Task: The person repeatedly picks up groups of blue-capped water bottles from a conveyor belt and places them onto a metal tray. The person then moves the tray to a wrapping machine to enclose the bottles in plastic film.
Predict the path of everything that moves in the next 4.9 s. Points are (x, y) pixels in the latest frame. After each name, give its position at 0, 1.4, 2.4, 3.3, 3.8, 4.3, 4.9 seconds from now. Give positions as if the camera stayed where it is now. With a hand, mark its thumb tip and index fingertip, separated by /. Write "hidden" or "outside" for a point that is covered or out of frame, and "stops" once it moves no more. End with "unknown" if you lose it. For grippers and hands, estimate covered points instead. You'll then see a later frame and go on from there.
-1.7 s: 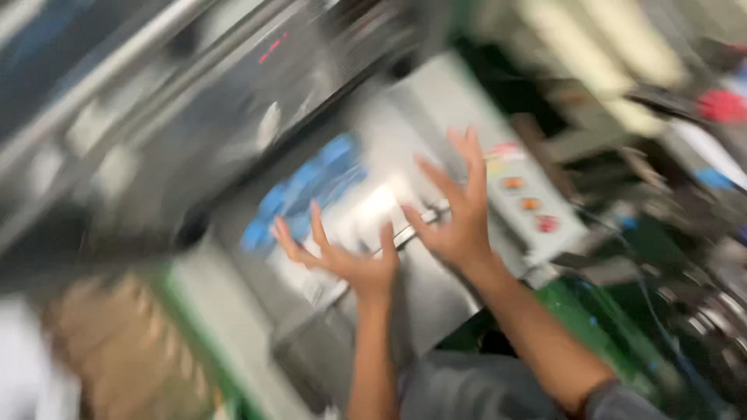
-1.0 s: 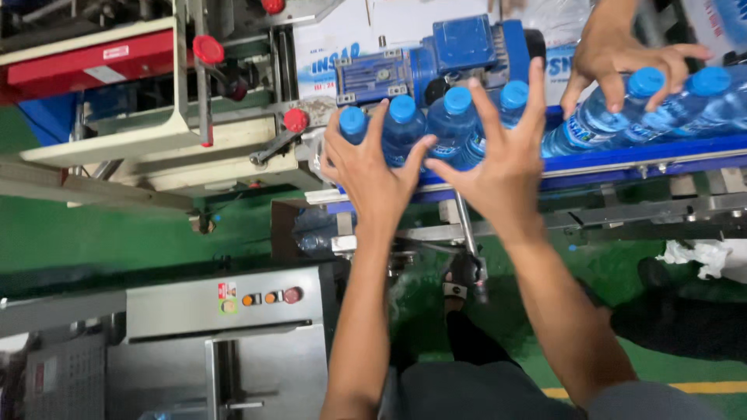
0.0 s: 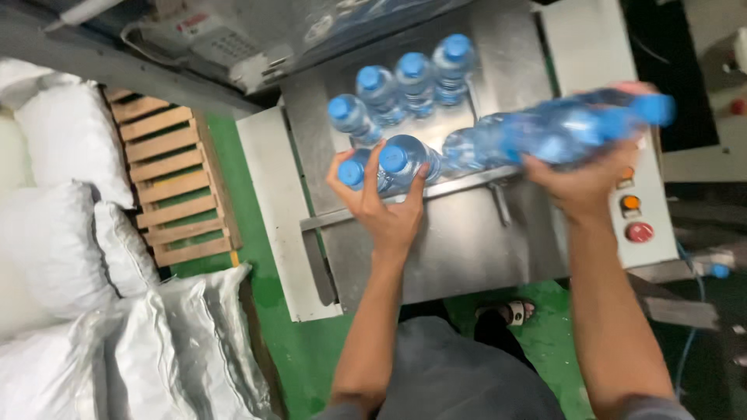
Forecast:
pair of blue-capped water bottles: (389, 167) hidden (365, 146) (365, 146) (365, 146) hidden hidden
pair of blue-capped water bottles: (560, 132) hidden (442, 122) (442, 122) (442, 122) hidden hidden
pair of blue-capped water bottles: hidden outside (528, 239) (377, 192) (377, 192) hidden hidden
pair of blue-capped water bottles: hidden outside hidden (460, 178) (460, 178) hidden hidden
left hand: (429, 170)/(389, 151) outside (603, 257)/(564, 211) (425, 212)/(374, 182) (738, 375)/(728, 299) outside outside
right hand: (534, 163)/(616, 103) outside unknown

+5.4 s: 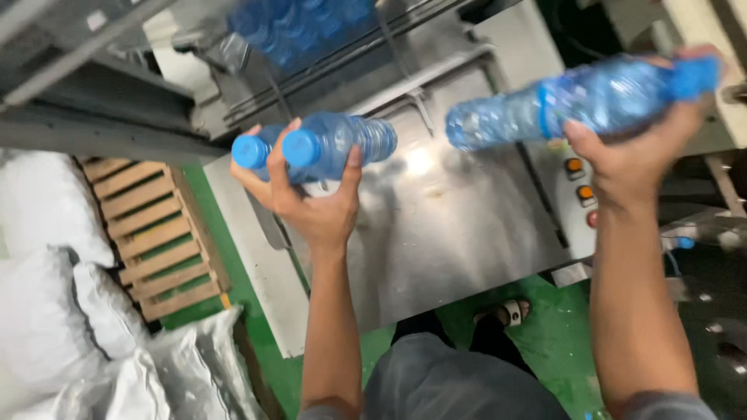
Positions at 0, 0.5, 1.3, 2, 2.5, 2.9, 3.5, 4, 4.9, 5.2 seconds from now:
pair of blue-capped water bottles: (313, 147) (316, 129) (339, 135) stops
pair of blue-capped water bottles: (589, 103) (390, 79) (405, 98) stops
pair of blue-capped water bottles: hidden hidden hidden outside outside (362, 198) (341, 179) hidden hidden (343, 201)
pair of blue-capped water bottles: hidden hidden hidden outside outside (547, 136) (412, 139) (416, 156) stops
pair of blue-capped water bottles: hidden hidden hidden hidden hidden hidden hidden outside outside (402, 251)
left hand: (360, 156)/(303, 134) (350, 124)/(312, 113) (454, 126)/(428, 92) outside outside (392, 195)/(350, 183) (381, 189)/(345, 170) outside outside (444, 237)/(383, 227)
right hand: (572, 129)/(676, 64) (364, 110)/(381, 69) (679, 226)/(733, 199) outside outside (535, 165)/(596, 97) (402, 177)/(405, 135) outside outside (699, 242)/outside

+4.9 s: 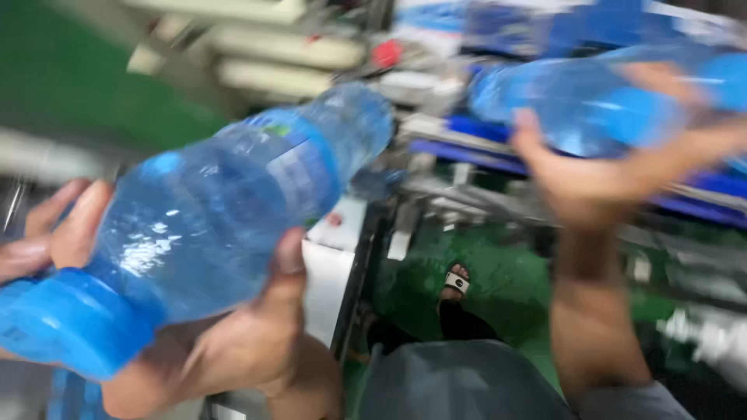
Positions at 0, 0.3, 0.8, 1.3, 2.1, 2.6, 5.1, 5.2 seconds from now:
pair of blue-capped water bottles: (210, 222) outside (154, 413) outside hidden hidden hidden hidden
pair of blue-capped water bottles: (619, 103) (209, 262) (137, 363) (159, 354) hidden hidden hidden hidden
row of four water bottles: hidden hidden hidden hidden (664, 99) (248, 242) (95, 383) (95, 383)
row of four water bottles: hidden hidden hidden hidden hidden hidden (294, 293) (241, 314)
left hand: (291, 237)/(132, 263) (101, 412)/outside (207, 378)/(159, 401) (285, 321)/(235, 301) (553, 152)/(569, 75) (248, 306)/(180, 275) (372, 260)/(326, 231) (237, 353)/(204, 319)
right hand: (513, 105)/(594, 85) (277, 237)/(281, 199) (234, 352)/(204, 328) (370, 212)/(355, 205) (635, 165)/(691, 106) (337, 226)/(313, 179) unknown

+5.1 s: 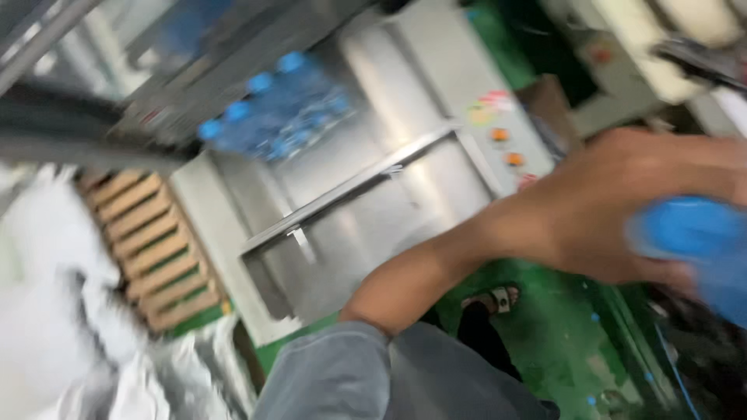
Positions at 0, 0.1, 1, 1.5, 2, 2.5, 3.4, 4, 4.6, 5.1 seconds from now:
row of four water bottles: (712, 251) (533, 193) (306, 132) (303, 141) (299, 151) (296, 164) (296, 164) (296, 164) hidden hidden
row of four water bottles: hidden hidden hidden outside outside (474, 186) (322, 201) (322, 201) hidden hidden
left hand: (710, 271)/(727, 205) (490, 220)/(497, 164) (298, 188)/(268, 156) (595, 223)/(631, 142) outside (416, 217)/(399, 168) (272, 293)/(283, 231) (529, 251)/(532, 234) (586, 274)/(587, 239) outside

